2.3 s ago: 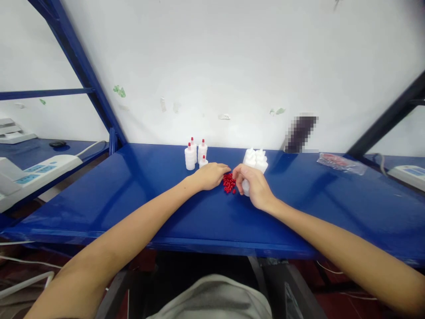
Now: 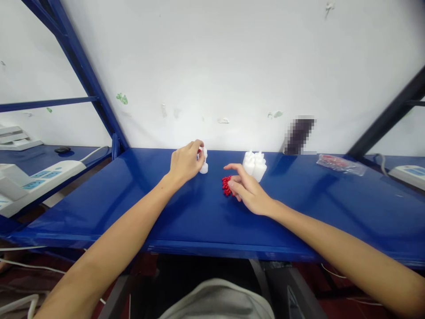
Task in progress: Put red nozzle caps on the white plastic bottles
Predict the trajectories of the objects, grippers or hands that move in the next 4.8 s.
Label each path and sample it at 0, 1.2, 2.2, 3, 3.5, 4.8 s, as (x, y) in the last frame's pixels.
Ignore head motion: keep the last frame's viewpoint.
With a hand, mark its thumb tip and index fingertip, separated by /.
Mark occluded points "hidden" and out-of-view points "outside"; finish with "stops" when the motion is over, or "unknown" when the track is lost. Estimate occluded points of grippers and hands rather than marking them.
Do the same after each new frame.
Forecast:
left hand: (202, 152)/(203, 148) (202, 158)/(204, 156) (229, 175)/(233, 176) (239, 189)/(238, 191) (238, 192)/(240, 195) (239, 179)/(239, 183)
right hand: (229, 181)/(224, 172) (228, 189)/(221, 188) (231, 188)/(232, 187) (237, 176)/(234, 177) (240, 189)/(235, 177) (236, 180)/(232, 168)

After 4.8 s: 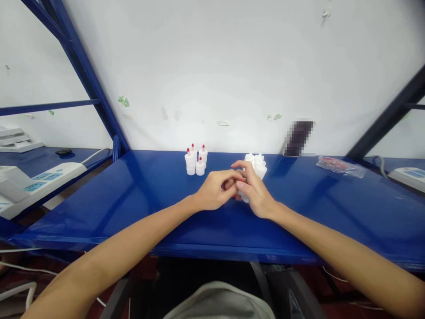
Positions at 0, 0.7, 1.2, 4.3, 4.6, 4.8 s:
stack of white nozzle lids: (244, 196) hidden hidden (247, 185) (246, 186) (246, 189)
left hand: (239, 181)/(239, 185) (201, 153)/(201, 152) (200, 153)/(200, 152) unknown
right hand: (236, 182)/(232, 170) (229, 188)/(225, 186) (230, 187)/(226, 186) (252, 176)/(246, 169) (250, 178)/(244, 170) (248, 177)/(242, 172)

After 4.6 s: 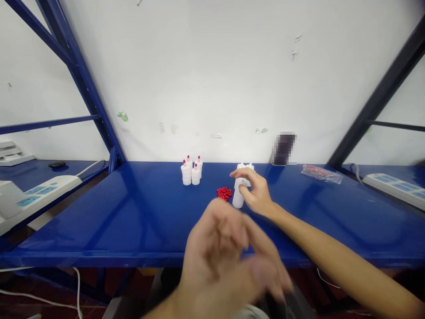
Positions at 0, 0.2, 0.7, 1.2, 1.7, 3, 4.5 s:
stack of white nozzle lids: (238, 195) (239, 197) (236, 199) (236, 204) (245, 196) (232, 199) (231, 203)
right hand: (242, 187)/(235, 180) (239, 186)/(234, 182) (229, 193)/(228, 195) (232, 207)/(232, 208) (239, 198)/(240, 200) (224, 205)/(218, 196) (226, 203)/(215, 200)

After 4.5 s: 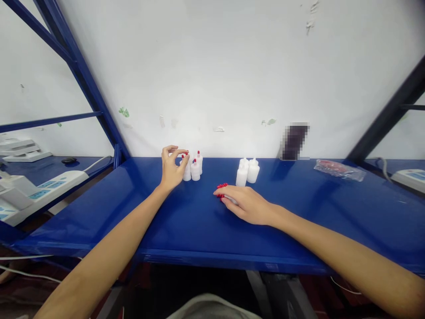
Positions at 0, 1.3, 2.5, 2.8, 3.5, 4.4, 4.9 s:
stack of white nozzle lids: (231, 200) (236, 196) (237, 194) (239, 197) (239, 204) (239, 194) (237, 192)
left hand: (188, 156)/(187, 153) (195, 162)/(198, 158) (217, 197)/(220, 194) (217, 197)/(220, 195) (217, 199)/(219, 196) (218, 199)/(220, 197) (220, 193)/(221, 192)
right hand: (225, 200)/(214, 196) (224, 199)/(225, 203) (233, 201)/(232, 203) (234, 204)/(231, 204) (233, 216)/(230, 213) (233, 198)/(231, 199) (234, 193)/(232, 196)

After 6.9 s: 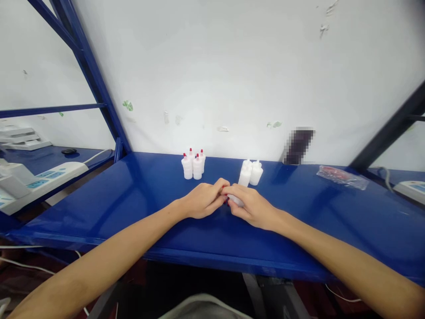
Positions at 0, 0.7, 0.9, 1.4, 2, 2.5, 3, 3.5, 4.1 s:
stack of white nozzle lids: (236, 200) (238, 199) (237, 199) (243, 197) (237, 199) (238, 202) (236, 205) (238, 197) (242, 193)
white nozzle lid: hidden (197, 194) (188, 188) (186, 182) stops
small red cap: hidden hidden hidden hidden hidden hidden hidden (223, 207) (233, 218)
left hand: (226, 197)/(229, 193) (204, 188)/(192, 192) (196, 186)/(179, 187) (193, 189)/(177, 187) (195, 170)/(183, 175) (224, 202)/(221, 203) (224, 209)/(221, 204) (223, 203)/(222, 204) (230, 221)/(235, 216)
right hand: (230, 203)/(220, 197) (230, 199)/(220, 188) (229, 199)/(220, 191) (226, 211)/(230, 194) (234, 204)/(227, 199) (233, 204)/(232, 205) (229, 207)/(229, 207) (230, 196)/(230, 202) (234, 193)/(230, 194)

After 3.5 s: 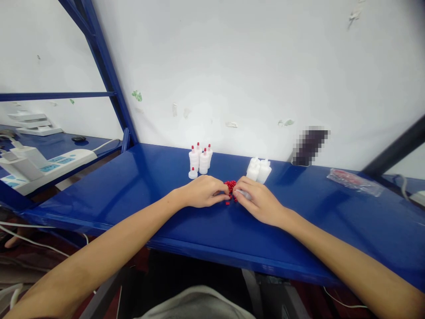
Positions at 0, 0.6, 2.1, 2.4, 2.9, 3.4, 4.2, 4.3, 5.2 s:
white nozzle lid: hidden hidden hidden hidden hidden (236, 191) (193, 169) stops
small red cap: (228, 203) (238, 215) (236, 191) (234, 189) (233, 187) (232, 184) hidden hidden (193, 165)
left hand: (228, 199)/(227, 200) (234, 218)/(240, 213) (243, 198)/(238, 193) (242, 196)/(237, 192) (242, 201)/(234, 199) (230, 186)/(226, 190) (197, 163)/(187, 168) (196, 161)/(187, 167) (226, 191)/(224, 193)
right hand: (236, 193)/(235, 199) (241, 189)/(236, 190) (240, 199)/(235, 183) (241, 199)/(235, 191) (237, 202)/(235, 202) (234, 201)/(227, 182) (236, 197)/(228, 190) (236, 197)/(228, 191) (233, 197)/(234, 201)

